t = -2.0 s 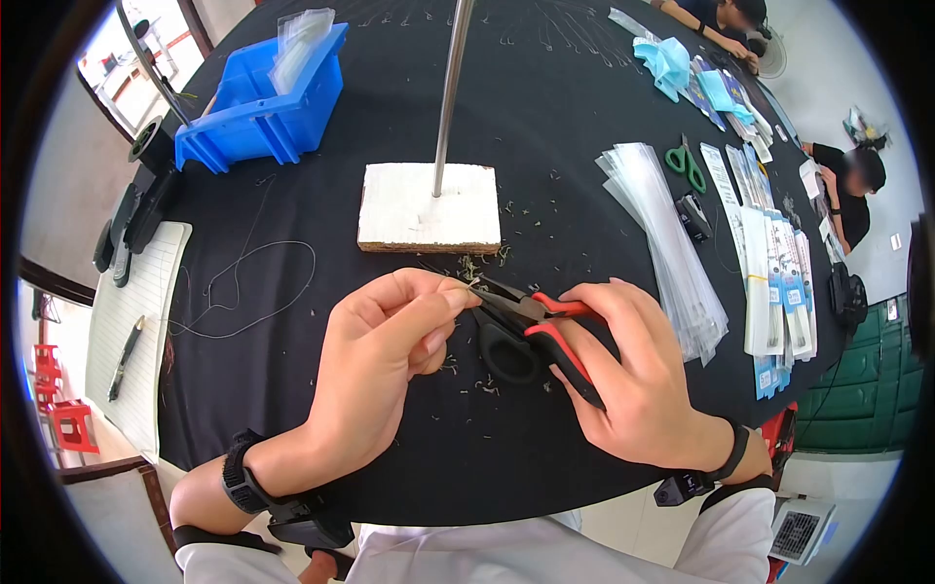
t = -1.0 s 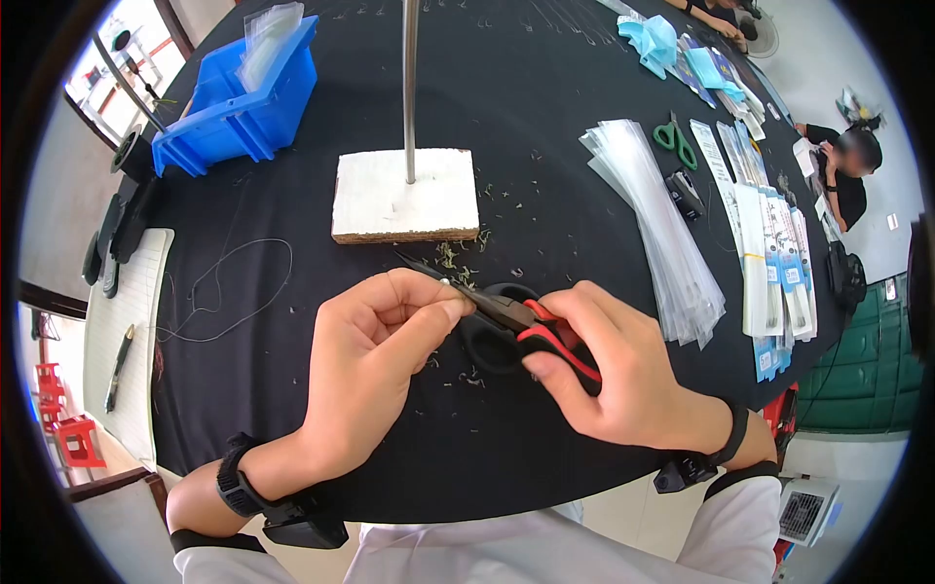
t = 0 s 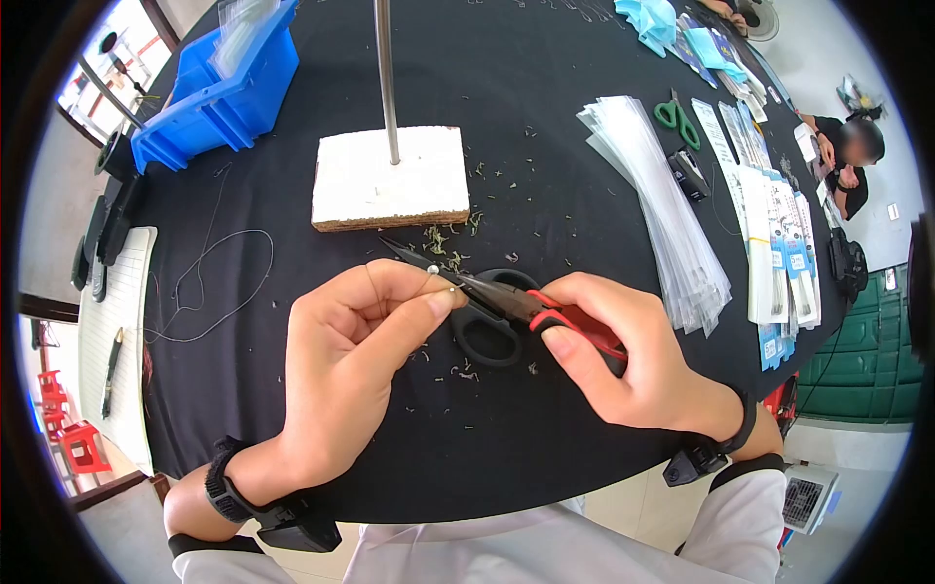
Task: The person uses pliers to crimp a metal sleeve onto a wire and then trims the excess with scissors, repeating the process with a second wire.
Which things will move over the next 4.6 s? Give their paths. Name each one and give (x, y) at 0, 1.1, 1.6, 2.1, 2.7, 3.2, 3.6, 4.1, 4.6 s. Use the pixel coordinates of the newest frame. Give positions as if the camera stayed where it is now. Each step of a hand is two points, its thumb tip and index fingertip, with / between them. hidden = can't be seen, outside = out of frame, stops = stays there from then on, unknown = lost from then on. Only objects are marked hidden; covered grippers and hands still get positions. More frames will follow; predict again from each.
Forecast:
left hand: (436, 304)/(448, 295) (446, 300)/(460, 315) (439, 292)/(457, 298) (447, 299)/(458, 305) (442, 292)/(460, 303) (441, 293)/(459, 305) (435, 288)/(449, 297) (451, 294)/(464, 304) (452, 304)/(465, 306)
right hand: (540, 347)/(544, 311) (551, 339)/(532, 322) (548, 340)/(531, 321) (553, 337)/(536, 331) (548, 341)/(549, 310) (548, 345)/(549, 307) (544, 342)/(550, 295) (545, 341)/(554, 292) (547, 340)/(558, 295)

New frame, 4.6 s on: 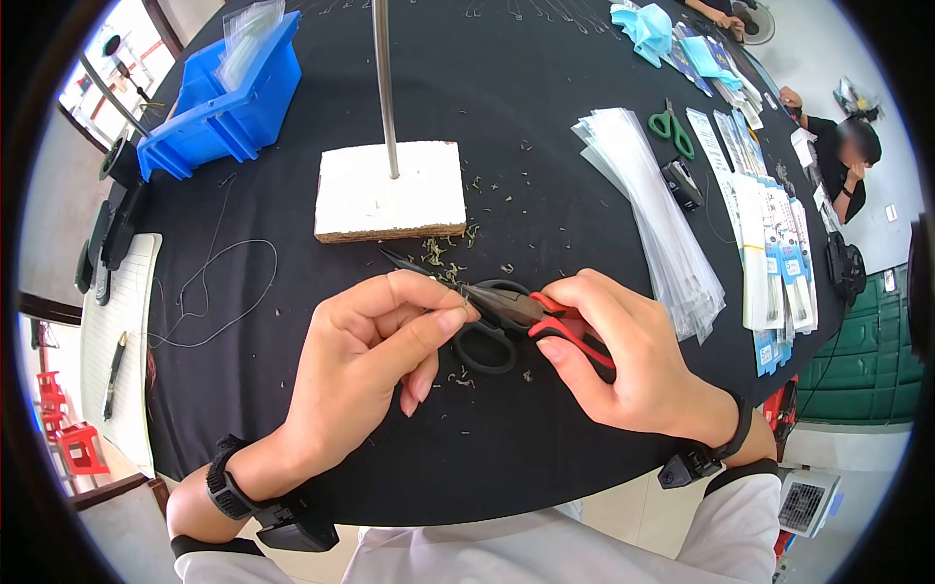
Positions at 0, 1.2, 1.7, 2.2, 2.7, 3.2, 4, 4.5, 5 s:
red-handled needle-nose pliers: (542, 314) (540, 316) (535, 345) (538, 344) (547, 329) (539, 329) (557, 268) stops
thin wire with metal crimp sleeve: (467, 299) (466, 295) (460, 325) (460, 317) (462, 308) (454, 316) (457, 336) (431, 326) (432, 324)
left hand: (448, 313)/(461, 316) (445, 305)/(463, 313) (445, 301)/(461, 308) (447, 303)/(456, 304) (441, 299)/(457, 306) (436, 295)/(452, 297) (445, 304)/(464, 307) (425, 298)/(450, 297) (429, 297)/(452, 293)
right hand: (540, 348)/(551, 304) (548, 345)/(532, 288) (551, 362)/(527, 319) (553, 365)/(534, 332) (550, 356)/(559, 335) (555, 360)/(564, 329) (470, 383)/(475, 367) (425, 353)/(420, 330) (421, 343)/(435, 350)

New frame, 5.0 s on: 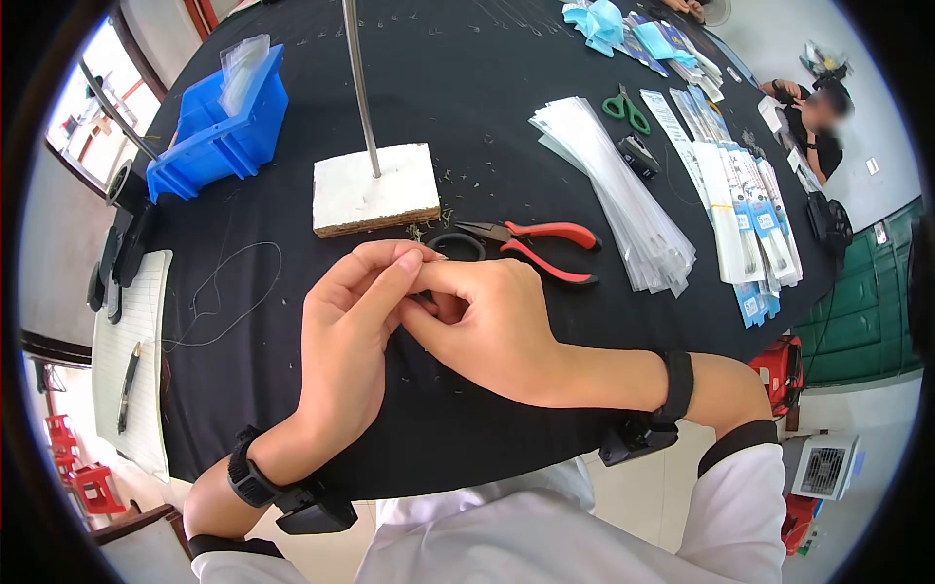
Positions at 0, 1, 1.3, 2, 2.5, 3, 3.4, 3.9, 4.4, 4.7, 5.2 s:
thin wire with metal crimp sleeve: (415, 283) (453, 270) (466, 279) (473, 286) (480, 291) (485, 280) (484, 264) (473, 279) (489, 336) (499, 362) (493, 353)
left hand: (409, 256)/(429, 256) (423, 263)/(437, 259) (430, 267)/(447, 268) (448, 295)/(455, 287) (391, 260)/(440, 317) (355, 229)/(454, 277) (429, 284)/(457, 310) (419, 301)/(420, 277) (475, 347)/(476, 320) (487, 376)/(493, 345) (470, 356)/(486, 340)
right hand: (408, 303)/(420, 309) (469, 296)/(471, 285) (479, 293)/(475, 274) (493, 290)/(495, 287) (508, 292)/(506, 287) (508, 290)/(516, 286) (514, 274)/(518, 275) (511, 292)/(520, 289) (501, 310)/(482, 273) (508, 355)/(471, 339) (519, 339)/(508, 338)

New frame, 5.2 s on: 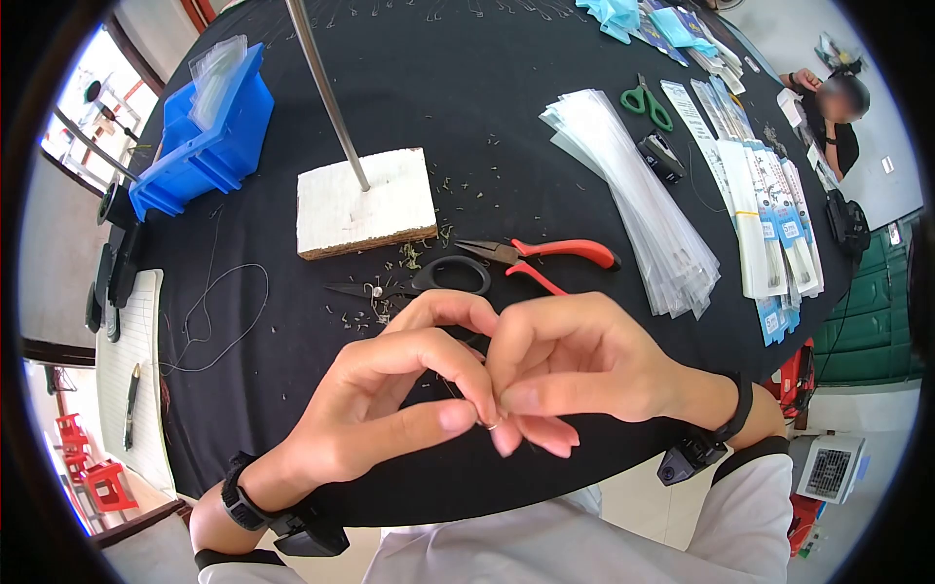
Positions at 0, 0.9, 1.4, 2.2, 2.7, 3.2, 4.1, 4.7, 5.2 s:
red-handled needle-nose pliers: (526, 257) (526, 257) (526, 257) (526, 257) (526, 257) (526, 257) (502, 266) (462, 351) (460, 337)
thin wire with metal crimp sleeve: (489, 422) (493, 371) (482, 369) (478, 365) (475, 369) (466, 367) (417, 314) (405, 316) (415, 324)
left hand: (464, 422)/(482, 407) (471, 383)/(478, 365) (444, 374)/(452, 358) (448, 374)/(450, 359) (453, 376)/(453, 364) (447, 373)/(449, 357) (392, 335)/(384, 323) (384, 334)/(377, 314) unknown
right hand: (519, 408)/(507, 407) (512, 367)/(513, 367) (499, 377)/(503, 375) (509, 370)/(492, 348) (508, 365)/(485, 359) (510, 363)/(480, 356) (523, 320)/(569, 317) (518, 422)/(477, 438) (505, 408)/(475, 427)

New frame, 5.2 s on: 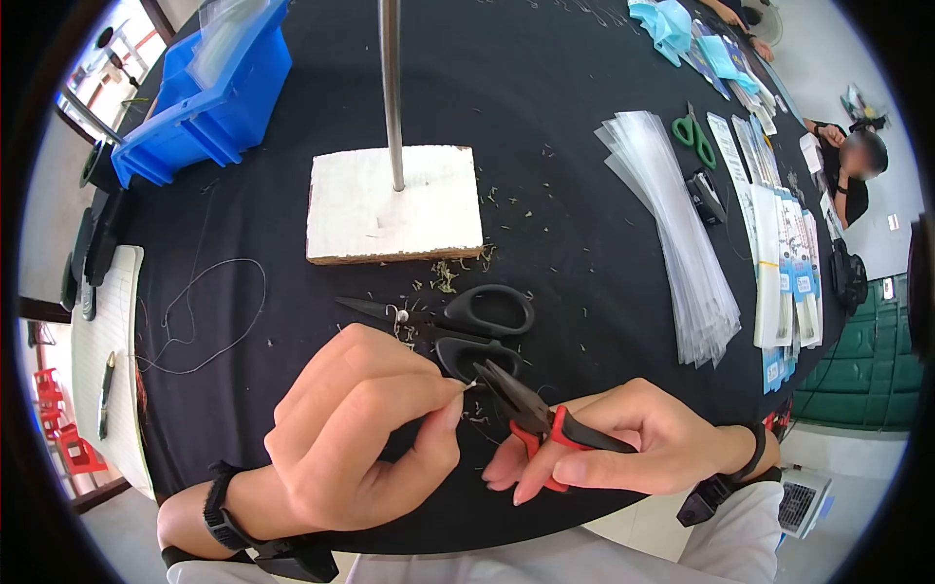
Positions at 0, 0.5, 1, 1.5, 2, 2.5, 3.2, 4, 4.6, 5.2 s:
red-handled needle-nose pliers: (548, 428) (547, 429) (556, 426) (555, 427) (552, 421) (554, 421) (557, 429) (556, 437) (557, 428) (606, 281)
thin wire with metal crimp sleeve: (466, 381) (476, 389) (485, 394) (483, 393) (482, 391) (481, 390) (477, 393) (479, 407) (474, 397) (480, 384)
right hand: (559, 478)/(516, 487) (558, 480)/(528, 492) (561, 471)/(552, 484) (556, 462)/(587, 494) (572, 444)/(567, 494) (580, 426)/(609, 483) (575, 428)/(574, 494) (575, 455)/(570, 497) (579, 458)/(549, 486) (595, 319)/(612, 295)

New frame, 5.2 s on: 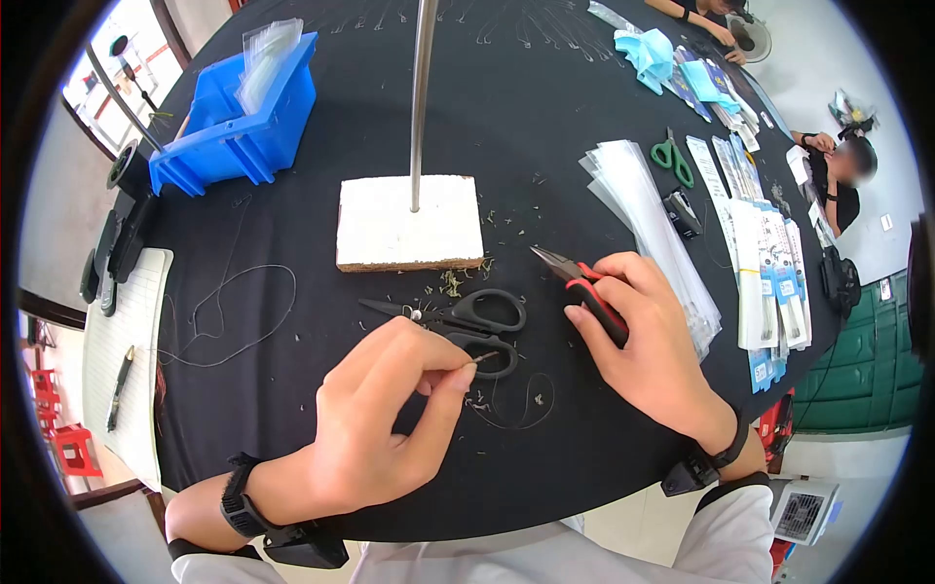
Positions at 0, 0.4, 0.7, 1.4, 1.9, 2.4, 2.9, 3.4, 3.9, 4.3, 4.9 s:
black scissors: (449, 323) (449, 323) (449, 323) (449, 323) (449, 323) (449, 323) (489, 326) (527, 322) (536, 308) (550, 279) (559, 257)
thin wire with metal crimp sleeve: (482, 358) (505, 397) (515, 419) (510, 401) (509, 392) (513, 407) (508, 388) (480, 352) (490, 382) (497, 401) (515, 414)
left hand: (457, 371)/(457, 370) (483, 406)/(488, 399) (488, 418)/(506, 399) (488, 405)/(495, 389) (484, 402)/(485, 383) (494, 416)/(494, 402) (481, 394)/(487, 381) (453, 358)/(459, 349) (455, 384)/(460, 377) (459, 399)/(454, 396) (487, 415)/(493, 414)
right hand: (579, 318)/(593, 297) (523, 401)/(514, 384) (531, 393)/(506, 403) (526, 399)/(534, 396) (527, 395)/(526, 387) (528, 384)/(527, 374) (536, 357)/(541, 325) (565, 371)/(572, 332) (575, 333)/(578, 293) (580, 320)/(593, 256) (587, 307)/(599, 228)

